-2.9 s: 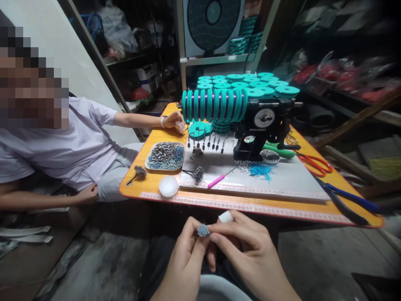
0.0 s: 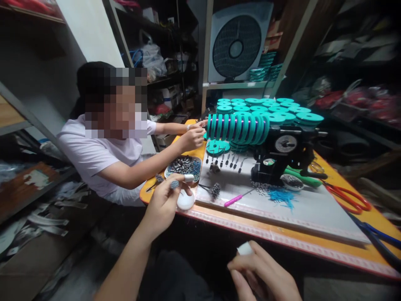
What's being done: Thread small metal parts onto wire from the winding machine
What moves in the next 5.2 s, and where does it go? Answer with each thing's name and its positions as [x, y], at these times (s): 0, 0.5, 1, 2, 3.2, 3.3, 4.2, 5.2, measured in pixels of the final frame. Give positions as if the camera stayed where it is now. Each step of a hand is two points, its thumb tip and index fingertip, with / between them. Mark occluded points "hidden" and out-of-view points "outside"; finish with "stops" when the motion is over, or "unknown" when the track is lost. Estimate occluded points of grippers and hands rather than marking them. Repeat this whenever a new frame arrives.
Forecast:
small blue-grey bundle of parts: [174, 185] [187, 201] [202, 218] hidden hidden hidden hidden hidden
spiky dark grey bundle of parts: [214, 191] [217, 189] [223, 223] [206, 264] [202, 267] [203, 264] [208, 260] [200, 266]
left hand: [181, 183]/[190, 182] [210, 190]/[215, 189] [233, 226]/[221, 229] [225, 263]/[206, 246] [219, 257]/[220, 266] [219, 255]/[220, 262] [225, 260]/[222, 256] [226, 265]/[223, 261]

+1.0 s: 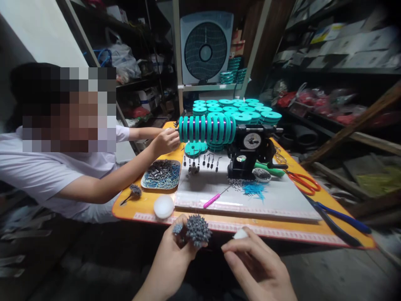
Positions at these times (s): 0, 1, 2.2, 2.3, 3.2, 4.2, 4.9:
spiky dark grey bundle of parts: [197, 231] [184, 279] [176, 285] [177, 282] [184, 275] [176, 283] [200, 194]
thin wire strung with small beads: hidden [212, 272] [205, 271] [206, 269] [208, 266] [215, 270] [240, 250]
left hand: [208, 232]/[199, 235] [204, 272]/[187, 256] [197, 266]/[197, 277] [197, 264]/[197, 273] [204, 268]/[201, 265] [206, 273]/[203, 269] [196, 200]/[197, 191]

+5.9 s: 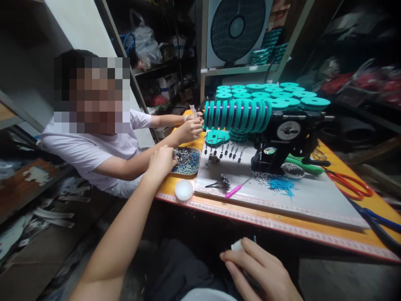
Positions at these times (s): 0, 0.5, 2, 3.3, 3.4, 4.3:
small blue-grey bundle of parts: hidden [195, 230] [195, 228] [200, 234] [195, 237] [196, 243]
thin wire strung with small beads: [255, 239] [229, 248] hidden hidden hidden hidden
small grey metal sleeve: hidden [225, 243] [212, 240] [220, 249] [221, 250] [227, 254]
left hand: [177, 154]/[175, 157] [226, 243]/[223, 238] [212, 241]/[214, 236] [219, 247]/[217, 250] [220, 249]/[217, 248] [228, 257]/[224, 253]
right hand: [235, 255]/[224, 257] [240, 259]/[231, 265] [239, 262]/[229, 266] [232, 260]/[223, 266] [233, 257]/[225, 263] [230, 260]/[234, 251]

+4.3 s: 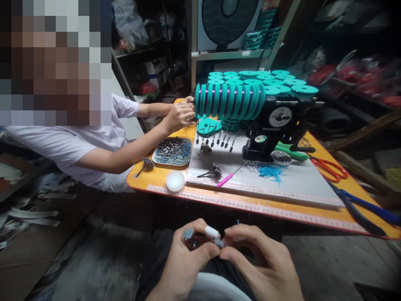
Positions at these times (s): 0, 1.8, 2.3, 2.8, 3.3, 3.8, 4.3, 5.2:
small blue-grey bundle of parts: [188, 234] hidden [137, 217] [127, 174] [173, 229] hidden hidden hidden
grey bundle of ring-shaped parts: [147, 164] [147, 164] [147, 164] [140, 167] [189, 224] [191, 233] [184, 237] [186, 239]
thin wire strung with small beads: hidden [242, 161] hidden hidden hidden [210, 233] [207, 238] [207, 238]
small grey metal sleeve: [219, 242] [240, 162] hidden hidden hidden hidden hidden hidden
right hand: [222, 248]/[226, 239] [251, 169]/[238, 161] [207, 253]/[199, 258] unknown

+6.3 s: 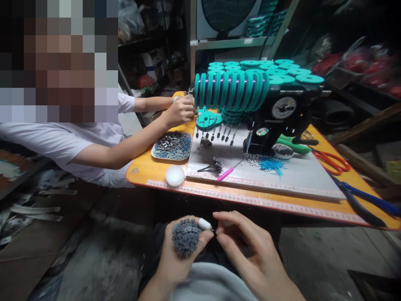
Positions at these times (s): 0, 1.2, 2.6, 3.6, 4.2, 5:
small blue-grey bundle of parts: hidden hidden [204, 225] [213, 235] [214, 236] [178, 217]
grey bundle of ring-shaped parts: [186, 237] [154, 168] stops
right hand: [221, 234]/[213, 219] [215, 228]/[205, 227] [220, 227]/[210, 227] [226, 234]/[215, 234] [225, 233]/[215, 230] [232, 231]/[221, 230]

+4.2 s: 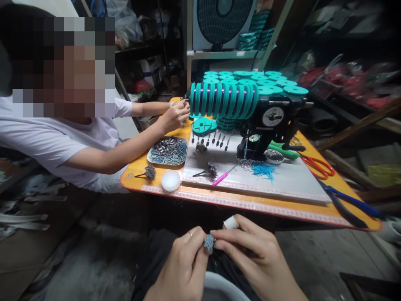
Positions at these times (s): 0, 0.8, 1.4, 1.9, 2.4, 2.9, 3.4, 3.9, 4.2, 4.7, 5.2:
small blue-grey bundle of parts: [209, 242] [174, 223] [195, 238] [169, 277] hidden hidden hidden hidden hidden hidden hidden
thin wire strung with small beads: hidden [215, 237] [214, 230] [213, 223] [236, 190] [236, 169] [235, 152] [237, 156] [240, 151] [240, 151] [241, 147]
small grey metal sleeve: hidden hidden hidden [209, 215] [228, 190] [230, 176] [232, 164] [236, 165] [237, 166] stops
left hand: [204, 243]/[208, 258] [179, 220]/[187, 220] [207, 236]/[209, 243] [198, 283]/[188, 293] unknown
right hand: [219, 238]/[210, 236] [226, 236]/[216, 236] [223, 236]/[213, 233] [228, 239]/[213, 244] [232, 192]/[222, 199] [242, 168]/[228, 170] [242, 145]/[234, 143] [240, 148]/[234, 152] [243, 143]/[237, 146] [243, 141]/[242, 148] [241, 157]/[235, 165]

